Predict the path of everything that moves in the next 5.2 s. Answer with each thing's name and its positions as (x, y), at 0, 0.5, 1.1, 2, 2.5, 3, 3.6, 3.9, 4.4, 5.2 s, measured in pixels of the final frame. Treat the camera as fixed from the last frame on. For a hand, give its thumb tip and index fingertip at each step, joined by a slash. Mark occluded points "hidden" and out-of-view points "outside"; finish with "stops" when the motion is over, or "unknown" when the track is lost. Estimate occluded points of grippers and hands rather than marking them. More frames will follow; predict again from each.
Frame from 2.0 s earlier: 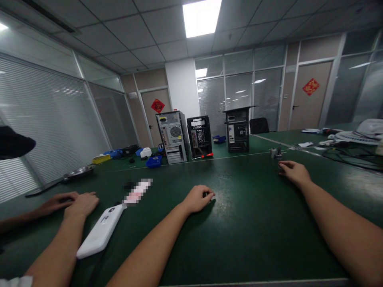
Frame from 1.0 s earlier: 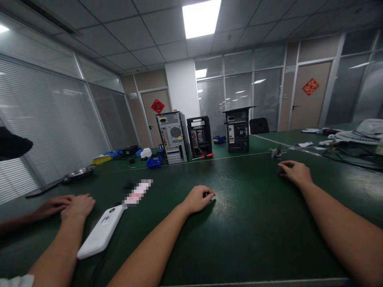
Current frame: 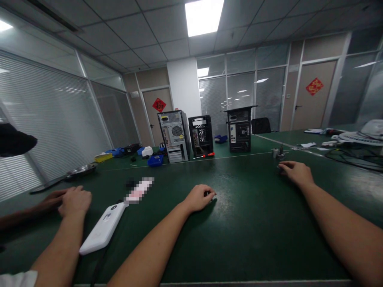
small metal hex nut: (281, 171) (278, 169) (278, 167) (277, 169) (275, 166) (252, 175) (217, 189) hidden hidden hidden
left hand: (215, 194)/(216, 197) (215, 194)/(216, 196) (215, 194)/(216, 196) (215, 194)/(216, 196) (216, 193)/(217, 196) (218, 189)/(217, 196) (213, 187)/(212, 192) (210, 189)/(209, 188) (216, 191)/(214, 196) (214, 191)/(215, 192)
right hand: (281, 165)/(280, 166) (279, 165)/(281, 165) (278, 164)/(277, 163) (278, 165)/(278, 165) (276, 165)/(273, 165) (220, 185)/(216, 181) (218, 194)/(213, 184) (238, 171)/(232, 168) (215, 195)/(213, 192) (266, 166)/(265, 168)

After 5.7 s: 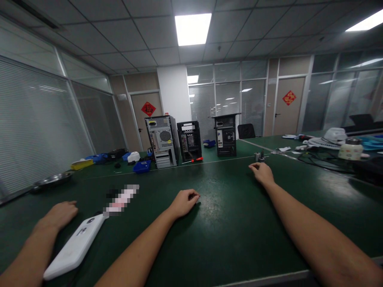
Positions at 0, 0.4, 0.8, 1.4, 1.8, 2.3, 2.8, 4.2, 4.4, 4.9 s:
right hand: (251, 166)/(251, 166) (255, 169)/(255, 168) (254, 169)/(254, 169) (254, 169)/(254, 169) (254, 169)/(254, 169) (254, 170)/(255, 172) (253, 170)/(255, 173) (254, 170)/(257, 172) (254, 170)/(256, 172) (252, 170)/(251, 171)

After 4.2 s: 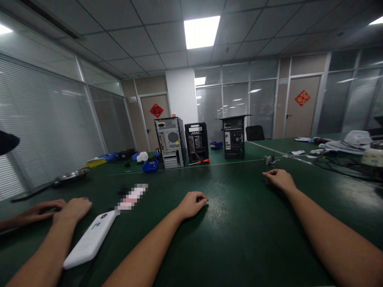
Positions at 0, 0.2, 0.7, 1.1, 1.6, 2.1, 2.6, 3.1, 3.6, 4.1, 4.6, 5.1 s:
small metal hex nut: (266, 179) (266, 179) hidden hidden hidden hidden (221, 186) hidden hidden hidden hidden (270, 180)
right hand: (264, 173)/(267, 176) (264, 173)/(266, 175) (262, 174)/(261, 175) (250, 175)/(247, 175) (209, 203)/(205, 198) (218, 192)/(213, 186) (218, 194)/(216, 186) (210, 196)/(210, 194) (258, 175)/(259, 178) (262, 172)/(262, 175) (262, 169)/(264, 170) (271, 171)/(269, 169)

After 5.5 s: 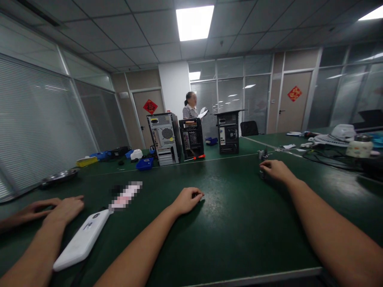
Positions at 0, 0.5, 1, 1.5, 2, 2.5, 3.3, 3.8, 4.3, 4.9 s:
right hand: (262, 167)/(260, 166) (260, 170)/(262, 170) (259, 170)/(260, 171) (252, 167)/(249, 171) (205, 193)/(203, 189) (205, 200)/(201, 193) (204, 199)/(202, 195) (225, 171)/(224, 172) (258, 166)/(255, 169) (270, 156)/(269, 157)

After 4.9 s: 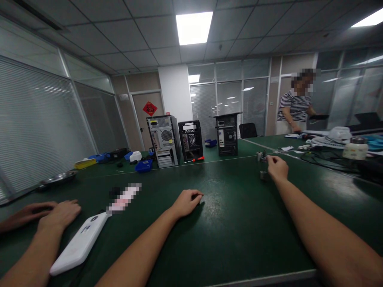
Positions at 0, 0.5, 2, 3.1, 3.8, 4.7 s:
right hand: (268, 158)/(267, 159) (265, 167)/(264, 167) (258, 169)/(259, 170) (257, 173)/(256, 169) (206, 198)/(199, 191) (209, 193)/(200, 186)

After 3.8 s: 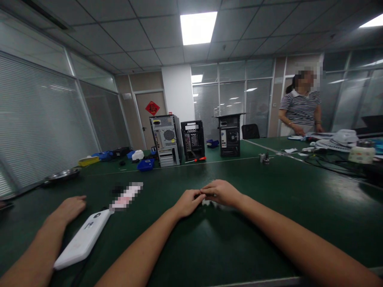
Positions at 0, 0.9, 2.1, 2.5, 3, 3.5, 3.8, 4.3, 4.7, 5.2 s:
right hand: (208, 198)/(201, 192) (211, 194)/(202, 186) (253, 171)/(252, 173) (260, 164)/(260, 165) (255, 172)/(254, 171) (255, 172)/(254, 172) (254, 174)/(257, 176) (258, 172)/(256, 172) (255, 174)/(256, 175) (256, 173)/(254, 172)

